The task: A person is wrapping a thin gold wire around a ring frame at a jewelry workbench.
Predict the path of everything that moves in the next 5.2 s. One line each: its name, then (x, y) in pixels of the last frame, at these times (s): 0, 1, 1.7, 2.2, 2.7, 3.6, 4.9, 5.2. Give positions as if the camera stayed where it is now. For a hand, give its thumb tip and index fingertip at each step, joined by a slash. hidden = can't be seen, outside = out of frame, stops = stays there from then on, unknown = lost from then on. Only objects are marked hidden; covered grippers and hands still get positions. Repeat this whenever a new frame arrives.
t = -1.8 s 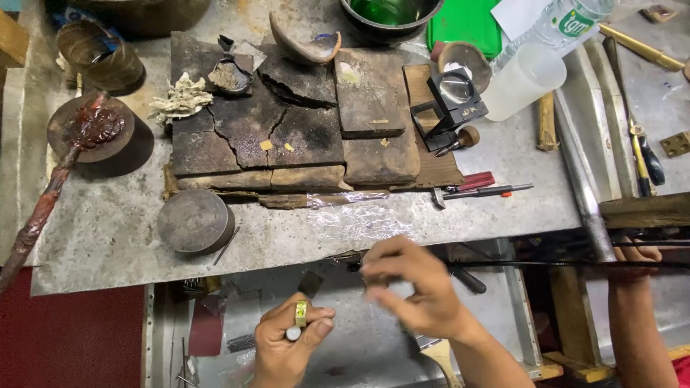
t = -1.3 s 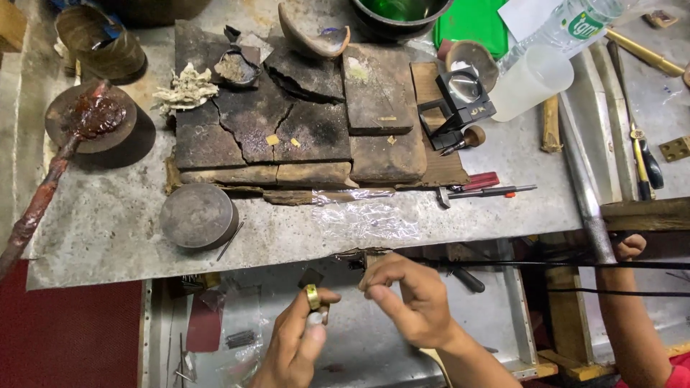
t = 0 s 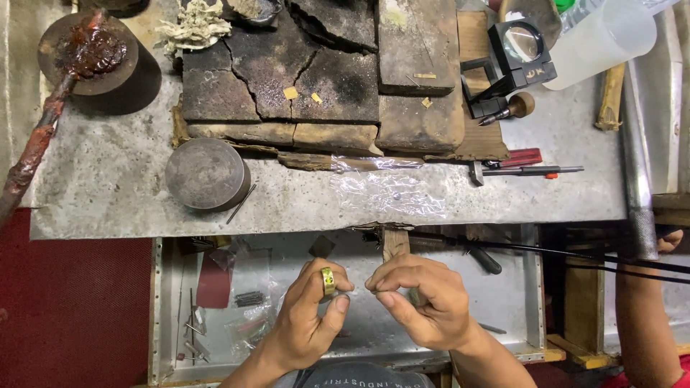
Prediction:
gold ring: (328, 281) (332, 282) (309, 281) (312, 278) (332, 297) (310, 205) (342, 290) (394, 334)
small white glue bottle with green base: (335, 295) (344, 294) (330, 289) (336, 287) (369, 308) (399, 170) (507, 184) (507, 193)
left hand: (341, 298)/(347, 288) (348, 298)/(346, 291) (336, 291)/(335, 279) (344, 291)/(339, 278) (370, 315)/(354, 316) (325, 222)/(306, 221) (329, 290)/(341, 304) (396, 347)/(403, 330)
right hand: (384, 293)/(383, 287) (371, 297)/(367, 289) (471, 165)/(466, 163) (479, 166)/(482, 162) (368, 313)/(387, 294) (418, 166)/(412, 166) (501, 189)/(514, 191) (495, 199)/(519, 191)

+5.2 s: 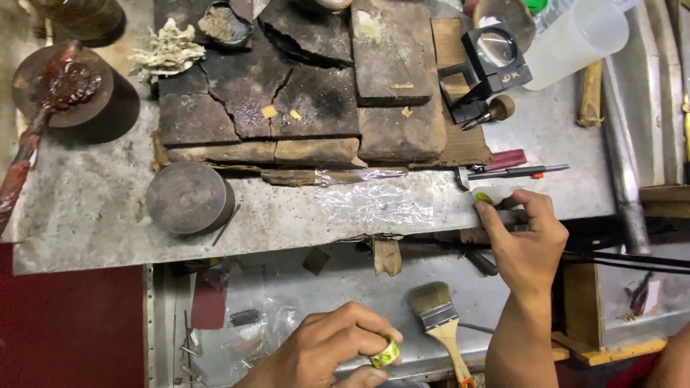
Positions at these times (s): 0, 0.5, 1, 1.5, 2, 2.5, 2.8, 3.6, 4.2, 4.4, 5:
gold ring: (385, 354) (387, 326) (366, 353) (354, 329) (358, 331) (356, 328) stops
left hand: (388, 368)/(395, 348) (382, 333)/(384, 316) (355, 355)/(363, 339) (345, 331)/(354, 299) (352, 329)/(358, 307) (344, 327)/(357, 305) (357, 328)/(358, 306) (366, 345)/(359, 304) (366, 342)/(354, 304) (364, 341)/(355, 305) (361, 337)/(352, 300)
right hand: (484, 204)/(507, 195) (410, 318)/(410, 296) (376, 297)/(355, 277) (364, 347)/(386, 328) (362, 347)/(389, 331) (363, 344)/(390, 327) (359, 344)/(385, 327) (375, 338)/(404, 324) (374, 337)/(395, 338) (374, 337)/(388, 341) (375, 336)/(378, 341)

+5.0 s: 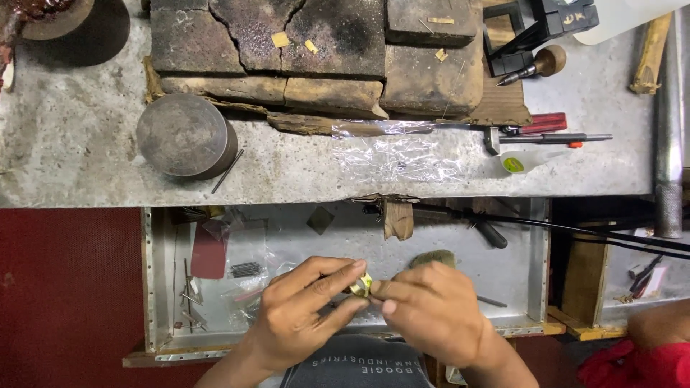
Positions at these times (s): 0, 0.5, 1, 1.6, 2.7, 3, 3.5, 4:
left hand: (365, 300)/(360, 262) (376, 307)/(361, 269) (368, 307)/(362, 274) (374, 318)/(357, 277) (368, 296)/(364, 284) (367, 295)/(363, 284) (364, 300)/(351, 275) (372, 309)/(339, 276)
right hand: (380, 300)/(382, 305) (372, 308)/(406, 279) (381, 298)/(370, 295) (378, 294)/(365, 298) (373, 293)/(368, 297) (373, 293)/(367, 298) (370, 294)/(357, 293) (396, 246)/(407, 228)

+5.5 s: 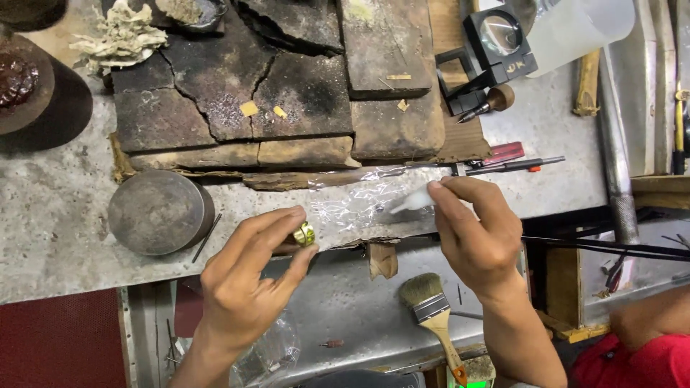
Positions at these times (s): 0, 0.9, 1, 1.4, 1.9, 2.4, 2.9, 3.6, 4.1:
small white glue bottle with green base: (419, 199) (379, 184) (378, 185) (378, 184) (377, 184) (375, 183) (393, 189) (384, 188) (385, 185)
right hand: (444, 193)/(435, 187) (395, 178)/(386, 179) (394, 178)/(383, 179) (395, 177)/(384, 180) (395, 175)/(384, 179) (391, 181)/(382, 182) (396, 189)/(394, 186) (393, 184)/(391, 186) (391, 185)/(390, 185)

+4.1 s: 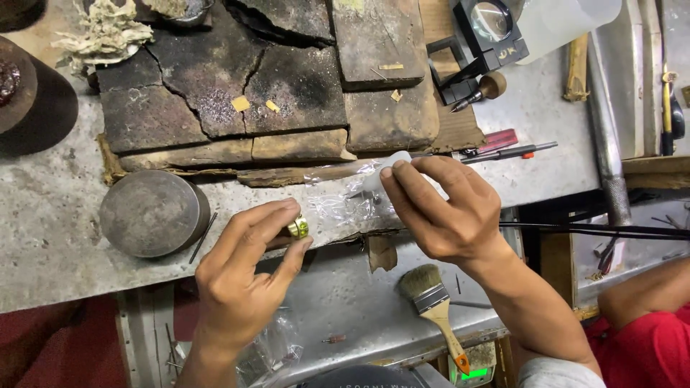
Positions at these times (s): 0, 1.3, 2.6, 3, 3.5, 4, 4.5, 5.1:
gold ring: (299, 226) (299, 229) (297, 226) (291, 262) (289, 274) (296, 269) (307, 268) (322, 266)
small white glue bottle with green base: (384, 174) (451, 173) (530, 88) stops
left hand: (308, 236)/(292, 207) (305, 238)/(294, 209) (304, 233)/(290, 205) (299, 272)/(287, 239) (301, 281)/(283, 256) (308, 281)/(290, 251) (315, 279)/(301, 249) (330, 279)/(314, 248)
right hand: (390, 174)/(388, 175) (448, 174)/(452, 171) (613, 125)/(609, 140) (528, 154)/(532, 145) (414, 154)/(419, 138) (459, 181)/(470, 182) (397, 242)/(402, 239) (402, 224)/(405, 224)

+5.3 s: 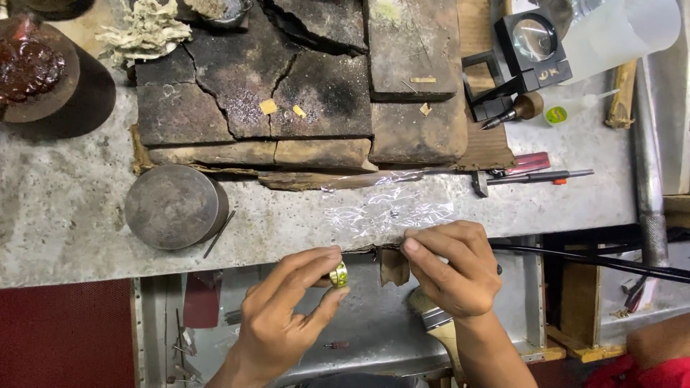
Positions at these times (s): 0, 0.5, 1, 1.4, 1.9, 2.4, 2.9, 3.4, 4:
gold ring: (339, 275) (333, 264) (332, 263) (330, 262) (330, 263) (331, 264) (331, 265) (360, 280) (356, 278)
left hand: (346, 287)/(336, 257) (340, 280)/(327, 245) (338, 278)/(325, 242) (340, 276)/(324, 242) (338, 277)/(324, 243) (339, 275)/(325, 243) (339, 277)/(325, 246) (365, 294)/(358, 261) (364, 293)/(355, 259)
right hand: (408, 244)/(407, 244) (391, 240)/(388, 237) (391, 241)/(387, 238) (383, 245)/(384, 237) (404, 237)/(399, 245) (387, 245)/(388, 239) (380, 257)/(388, 244) (392, 242)/(390, 239) (394, 235)/(392, 230)

